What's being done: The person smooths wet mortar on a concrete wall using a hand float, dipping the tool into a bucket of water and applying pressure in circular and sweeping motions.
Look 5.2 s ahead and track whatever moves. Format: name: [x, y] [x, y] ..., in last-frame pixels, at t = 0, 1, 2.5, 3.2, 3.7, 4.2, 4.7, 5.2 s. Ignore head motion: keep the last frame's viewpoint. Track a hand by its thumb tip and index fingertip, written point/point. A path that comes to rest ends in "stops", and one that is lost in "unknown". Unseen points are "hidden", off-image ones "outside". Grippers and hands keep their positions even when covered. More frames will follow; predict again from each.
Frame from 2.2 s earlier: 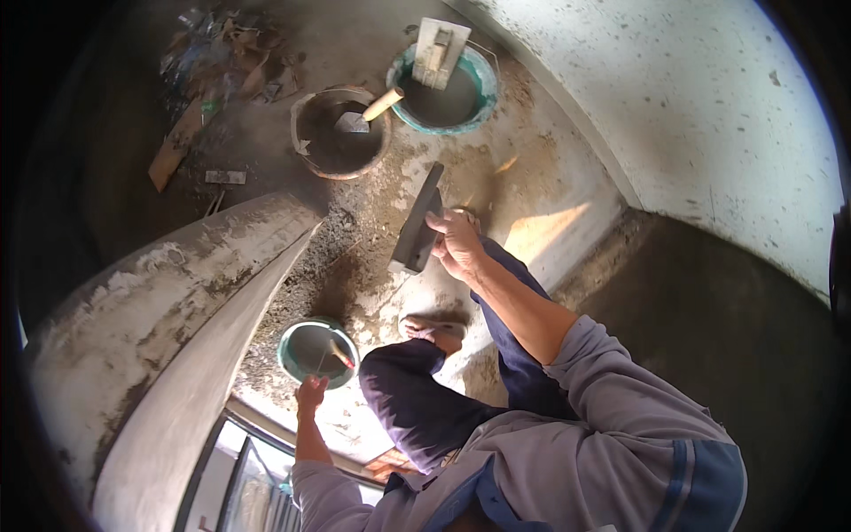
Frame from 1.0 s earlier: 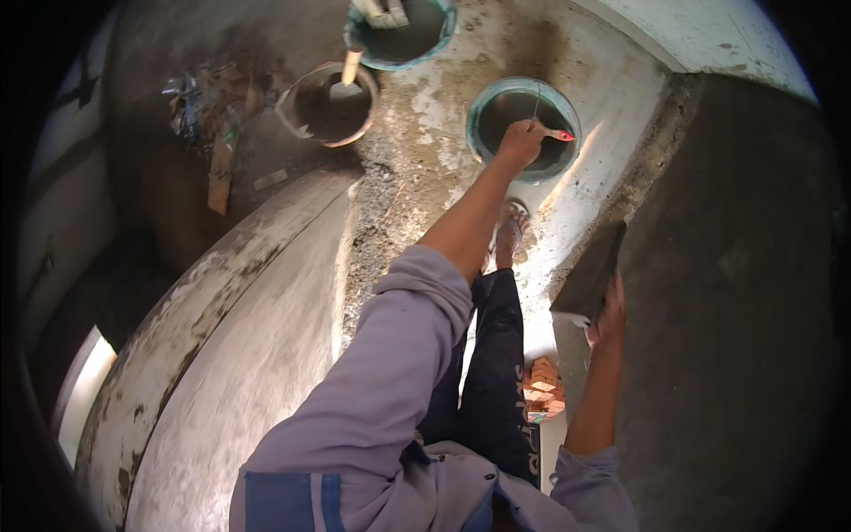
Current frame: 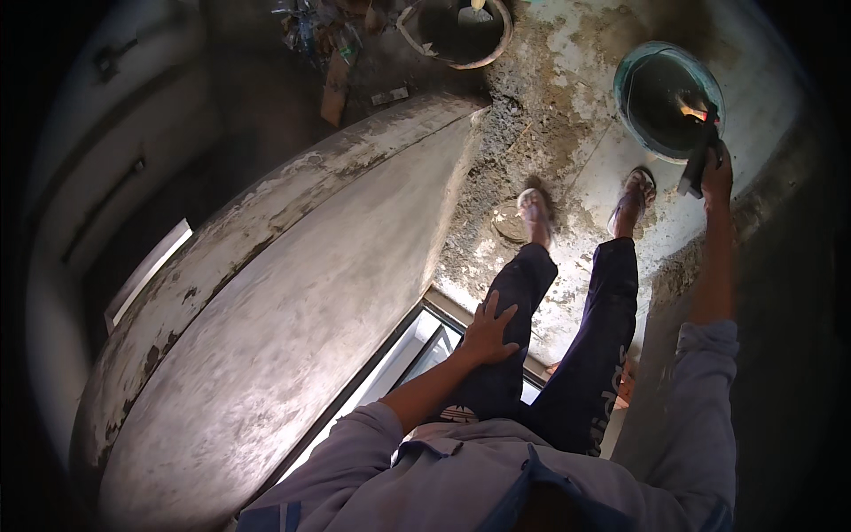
dark rectangular hand float: [699, 153] [427, 159] [416, 162] [414, 184] [390, 195] [389, 187] [399, 180] [368, 215]
left hand: [516, 348]/[516, 305] [450, 305]/[451, 287] [446, 296]/[449, 279] [450, 297]/[454, 278] [450, 296]/[453, 275] [446, 294]/[450, 275] [449, 295]/[451, 274] [455, 295]/[457, 278]
right hand: [709, 144]/[718, 138] [433, 162]/[451, 146] [423, 163]/[442, 147] [422, 179]/[439, 163] [399, 201]/[415, 181] [397, 195]/[409, 175] [407, 180]/[424, 161] [373, 222]/[387, 194]

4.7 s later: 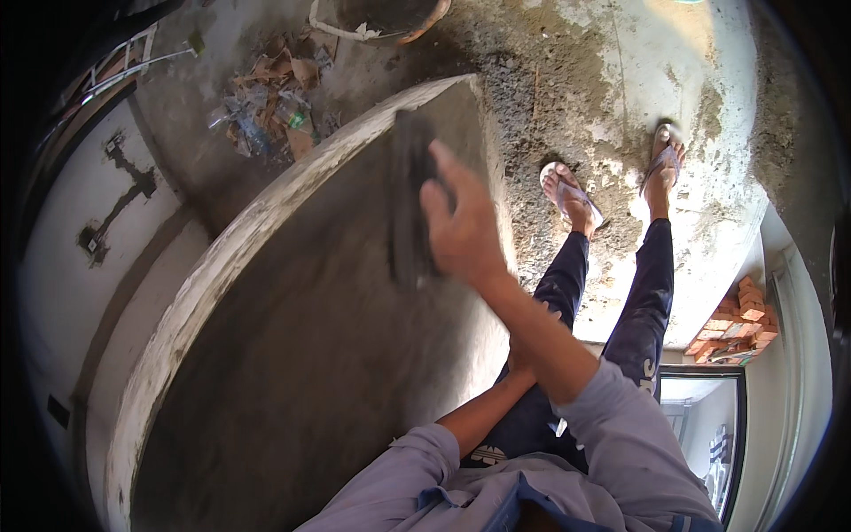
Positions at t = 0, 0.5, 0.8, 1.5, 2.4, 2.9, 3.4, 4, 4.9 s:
dark rectangular hand float: [415, 197] [386, 272] [637, 67] outside [489, 112] [493, 111] [482, 112] [504, 111] [454, 111]
left hand: [563, 339]/[555, 311] [571, 335]/[563, 312] [557, 327]/[548, 307] [506, 307]/[472, 312] [440, 315]/[411, 340] [438, 314]/[410, 330] [459, 322]/[425, 331] [618, 220]/[610, 201] [622, 227]/[619, 223]
right hand: [428, 188]/[437, 147] [403, 281]/[401, 217] [641, 50]/[646, 39] unknown

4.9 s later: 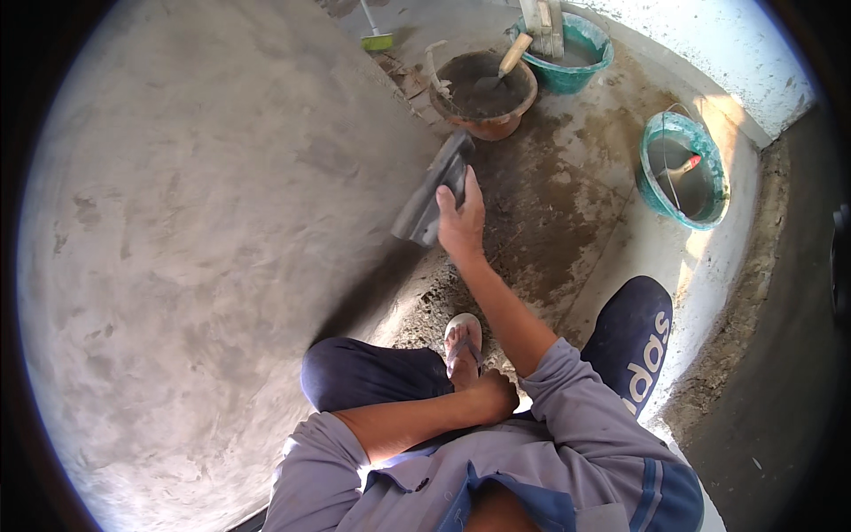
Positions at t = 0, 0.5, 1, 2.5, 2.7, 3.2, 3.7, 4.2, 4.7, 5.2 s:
dark rectangular hand float: [433, 190] [421, 193] [415, 208] [384, 151] [394, 252] [444, 230] [702, 190] [699, 190] [515, 152] [370, 113]
left hand: [500, 407]/[498, 404] [501, 407]/[499, 403] [504, 411]/[502, 408] [511, 407]/[510, 403] [512, 402]/[512, 398] [514, 407]/[513, 403] [139, 413]/[114, 421] [163, 381]/[111, 386] [163, 427]/[118, 451] [154, 408]/[112, 408]
right hand: [441, 190]/[469, 165] [430, 198]/[454, 162] [414, 230]/[429, 191] [404, 180]/[406, 137] [418, 263]/[412, 235] [458, 244]/[447, 217] [703, 176]/[704, 170] [704, 179]/[709, 154] [523, 171]/[538, 129] [397, 141]/[372, 90]

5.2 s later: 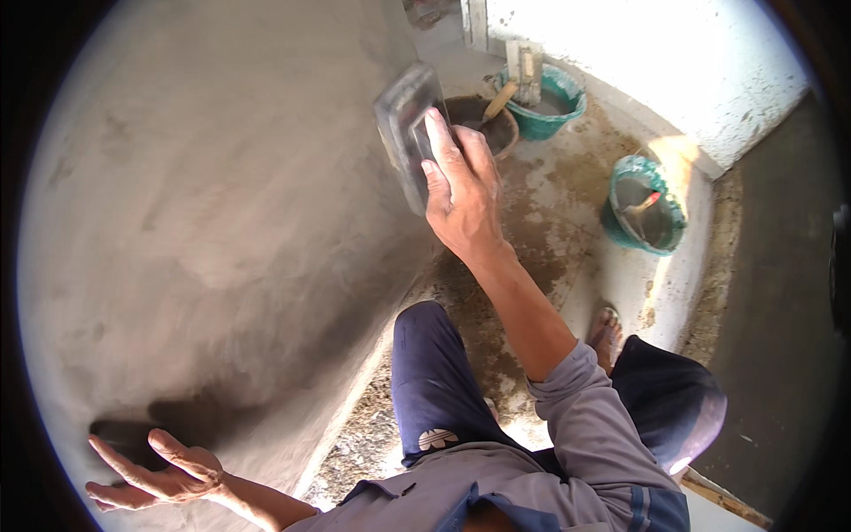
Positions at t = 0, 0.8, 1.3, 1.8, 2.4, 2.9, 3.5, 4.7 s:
dark rectangular hand float: [414, 137] [439, 218] [407, 222] [400, 206] [421, 245] [375, 227] [377, 206] [308, 309]
right hand: [429, 167]/[426, 115] [448, 237]/[452, 202] [416, 243]/[409, 213] [415, 233]/[408, 200] [431, 239]/[449, 226] [382, 230]/[414, 179] [378, 213]/[417, 158] [338, 321]/[322, 266]

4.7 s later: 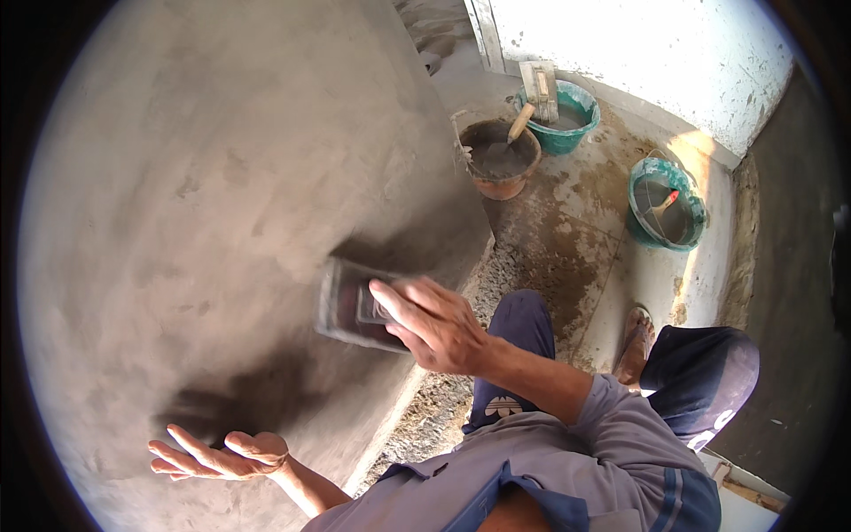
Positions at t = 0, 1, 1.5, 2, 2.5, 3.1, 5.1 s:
dark rectangular hand float: [370, 309] [396, 215] [467, 260] [554, 213] [428, 245] [450, 265] [660, 223]
left hand: [225, 441]/[162, 423] [218, 437]/[171, 418] [216, 427]/[165, 409] [225, 431]/[161, 411] [222, 426]/[142, 409] unknown
right hand: [394, 320]/[381, 272] [414, 241]/[414, 196] [466, 252]/[483, 235] [568, 201]/[588, 177] [437, 266]/[433, 243] [446, 287]/[463, 253] [663, 217]/[664, 215]

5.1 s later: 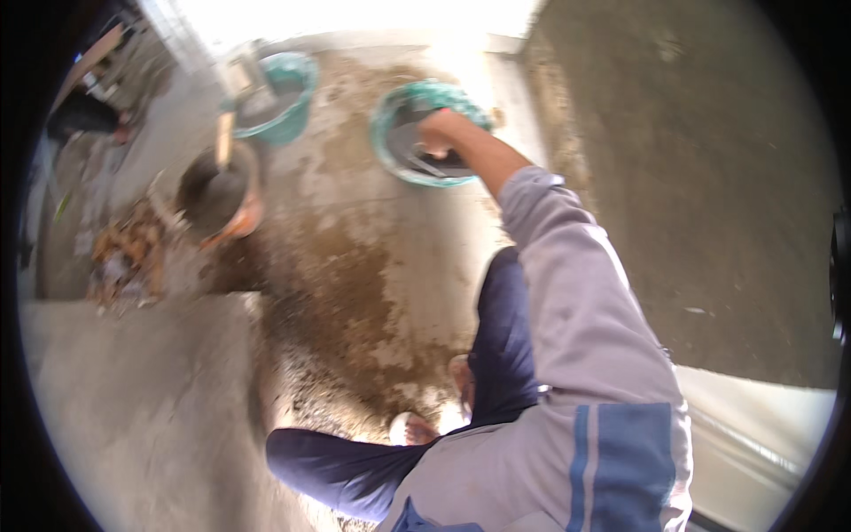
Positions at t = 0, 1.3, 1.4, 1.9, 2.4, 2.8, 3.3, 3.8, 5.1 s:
dark rectangular hand float: [439, 154] [223, 402] [230, 366] [217, 399] [230, 404] [201, 377] [203, 402] [212, 377] [246, 358]
right hand: [439, 147]/[441, 143] [235, 405]/[216, 381] [233, 381]/[216, 354] [234, 406]/[214, 382] [233, 400]/[212, 381] [219, 397]/[195, 381] [216, 406]/[191, 389] [215, 386]/[193, 364] [249, 346]/[242, 323]

